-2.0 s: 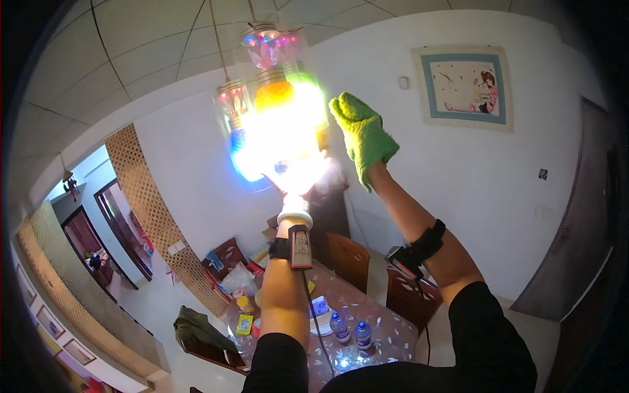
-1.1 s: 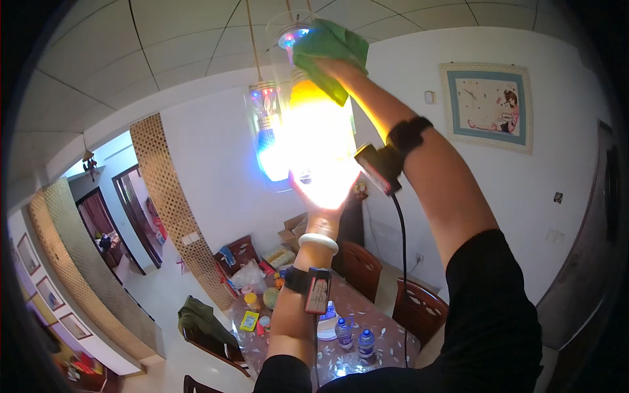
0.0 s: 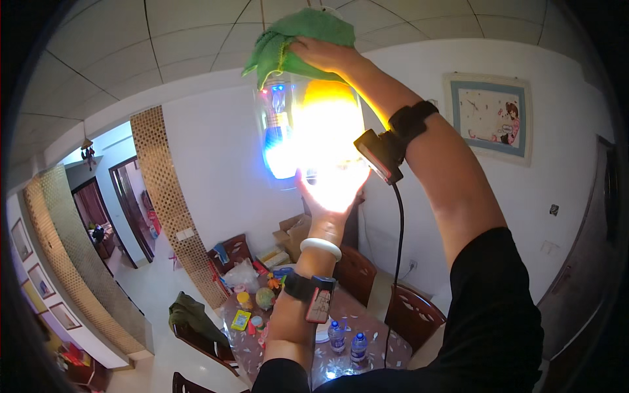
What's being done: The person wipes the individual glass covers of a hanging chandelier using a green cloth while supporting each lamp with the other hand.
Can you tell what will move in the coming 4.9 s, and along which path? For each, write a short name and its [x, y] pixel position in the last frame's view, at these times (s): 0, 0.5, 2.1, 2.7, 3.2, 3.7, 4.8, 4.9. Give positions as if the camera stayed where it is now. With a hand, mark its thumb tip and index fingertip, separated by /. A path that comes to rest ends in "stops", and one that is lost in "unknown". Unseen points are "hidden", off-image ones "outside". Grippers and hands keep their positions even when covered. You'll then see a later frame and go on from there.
green cloth: [298, 44] [330, 177] [335, 173] [344, 63] [350, 158] [337, 68] [343, 172] [335, 132]
yellow pendant lamp with glass cover: [327, 110] [318, 106] [294, 112] [319, 117] [302, 110] [309, 117] [303, 115] [301, 115]
left hand: [292, 168]/[331, 141] [288, 184]/[318, 170] [269, 176]/[294, 162] [280, 166]/[313, 148] [280, 165]/[313, 152] [282, 169]/[317, 156] [271, 160]/[304, 144] [273, 161]/[307, 142]
right hand: [291, 51]/[294, 51] [322, 177]/[317, 157] [311, 184]/[311, 161] [311, 57]/[313, 54] [316, 164]/[323, 139] [333, 46]/[320, 50] [311, 166]/[309, 147] [316, 130]/[315, 113]

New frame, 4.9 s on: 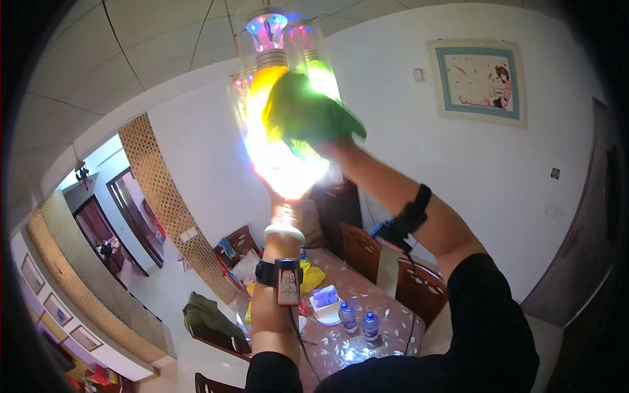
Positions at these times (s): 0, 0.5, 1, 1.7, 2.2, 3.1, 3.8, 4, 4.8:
green cloth: [310, 113] [318, 169] [322, 91] [286, 52] [286, 139] [296, 151] [325, 49] [343, 63] [357, 145]
yellow pendant lamp with glass cover: [275, 100] [282, 100] [281, 103] [306, 96] [309, 80] hidden [304, 90] [300, 90] [299, 97]
left hand: [252, 151]/[286, 127] [254, 155]/[279, 135] [276, 152]/[296, 128] [279, 145]/[311, 121] [303, 142]/[326, 122] unknown
right hand: [289, 114]/[286, 97] [300, 176]/[284, 150] [301, 101]/[294, 78] [279, 74]/[269, 61] [289, 146]/[295, 143] [292, 148]/[299, 144] [307, 37]/[295, 45] [330, 50]/[314, 58] [342, 142]/[344, 134]

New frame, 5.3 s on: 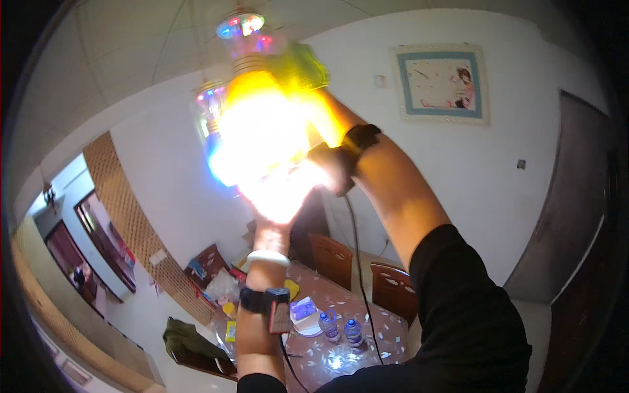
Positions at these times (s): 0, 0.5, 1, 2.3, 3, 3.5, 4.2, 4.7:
green cloth: [298, 69] [287, 135] [282, 146] [274, 158] [224, 42] [230, 101] [227, 100] [255, 55]
yellow pendant lamp with glass cover: [260, 110] [230, 114] [232, 112] [234, 116] [238, 122] [230, 127] [227, 124] [241, 117]
left hand: [229, 173]/[277, 149] [228, 170]/[263, 158] [200, 188]/[225, 157] [218, 177]/[239, 151] [225, 179]/[243, 155] [221, 179]/[240, 156] [217, 180]/[231, 162] [223, 178]/[245, 156]
right hand: [261, 70]/[265, 65] [273, 109]/[260, 107] [273, 119]/[264, 120] [246, 138]/[257, 116] [210, 54]/[213, 34] [205, 110]/[200, 97] [215, 121]/[217, 111] [263, 32]/[249, 32]

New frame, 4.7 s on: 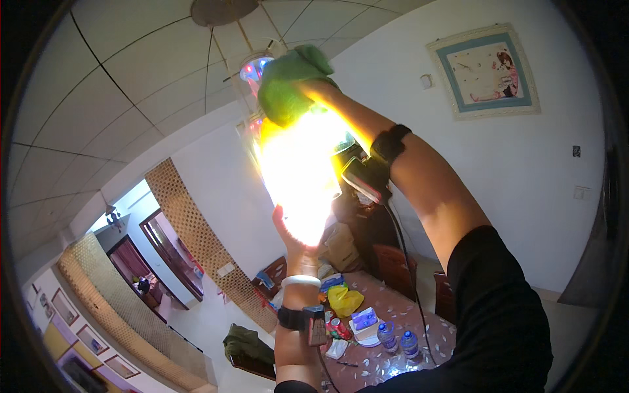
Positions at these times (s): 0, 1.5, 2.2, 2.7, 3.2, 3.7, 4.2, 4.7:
green cloth: [292, 82] [374, 184] [357, 191] [369, 188] [365, 180] [363, 186] [364, 191] [360, 214]
yellow pendant lamp with glass cover: [287, 145] [301, 140] [302, 139] [298, 137] [294, 136] [298, 137] stops
left hand: [276, 204]/[297, 180] [302, 188]/[316, 173] [304, 187]/[315, 175] [304, 189]/[319, 176] [305, 189]/[316, 177] [303, 190]/[314, 176] [301, 190]/[312, 178] [305, 189]/[323, 180]
right hand: [293, 58]/[280, 61] [357, 170]/[350, 155] [334, 183]/[335, 171] [368, 176]/[355, 161] [364, 164]/[352, 155] [346, 176]/[351, 160] [336, 177]/[337, 171] [365, 197]/[352, 189]

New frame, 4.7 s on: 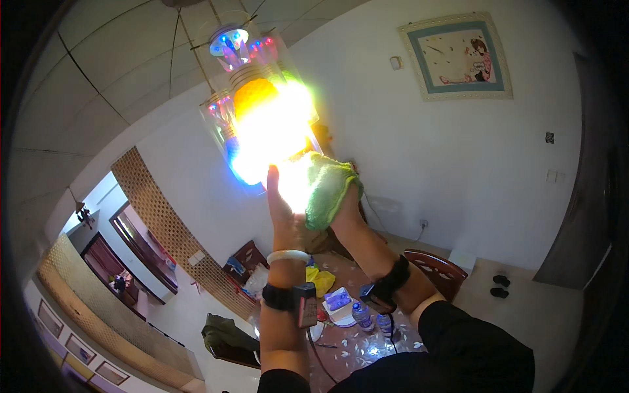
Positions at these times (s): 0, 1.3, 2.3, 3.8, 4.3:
green cloth: [328, 189] [312, 188] [326, 183] [314, 190] [334, 179]
yellow pendant lamp with glass cover: [265, 110] [265, 113] [271, 113] [274, 104] [280, 102]
left hand: [271, 163]/[290, 154] [267, 167]/[301, 158] [246, 176]/[273, 151] [261, 166]/[296, 158] [286, 161]/[302, 152]
right hand: [333, 171]/[320, 163] [308, 165]/[299, 164] [332, 149]/[314, 150] [306, 168]/[299, 164] [343, 147]/[319, 147]

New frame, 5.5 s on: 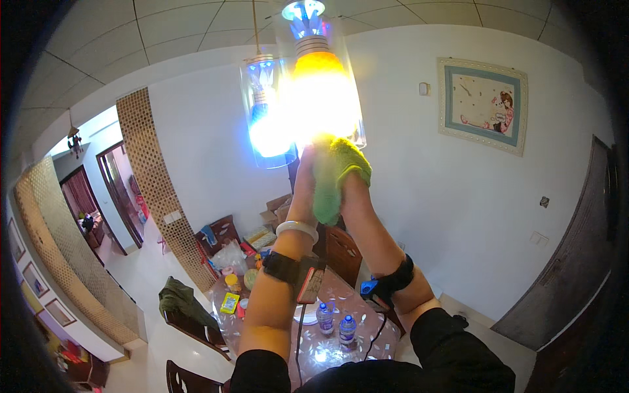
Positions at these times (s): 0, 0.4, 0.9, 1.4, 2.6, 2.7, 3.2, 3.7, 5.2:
green cloth: [337, 174] [342, 180] [346, 161] [329, 189] [346, 188] [352, 184] [314, 185] [312, 190] [330, 201]
yellow pendant lamp with glass cover: [321, 86] [322, 85] [321, 83] [319, 86] [314, 86] [318, 86] [314, 88] [299, 91] [297, 90]
left hand: [300, 146]/[330, 148] [301, 143]/[338, 142] [303, 143]/[332, 139] [293, 148]/[322, 149] [290, 143]/[323, 140] [288, 142]/[322, 135] [276, 147]/[304, 138] [272, 148]/[300, 137] [269, 172]/[306, 164]
right hand: [338, 149]/[330, 145] [352, 151]/[338, 148] [360, 138]/[340, 130] [307, 176]/[308, 157] [361, 162]/[339, 154] [369, 161]/[346, 151] [308, 163]/[302, 148] [301, 164]/[299, 146] [321, 180]/[307, 156]

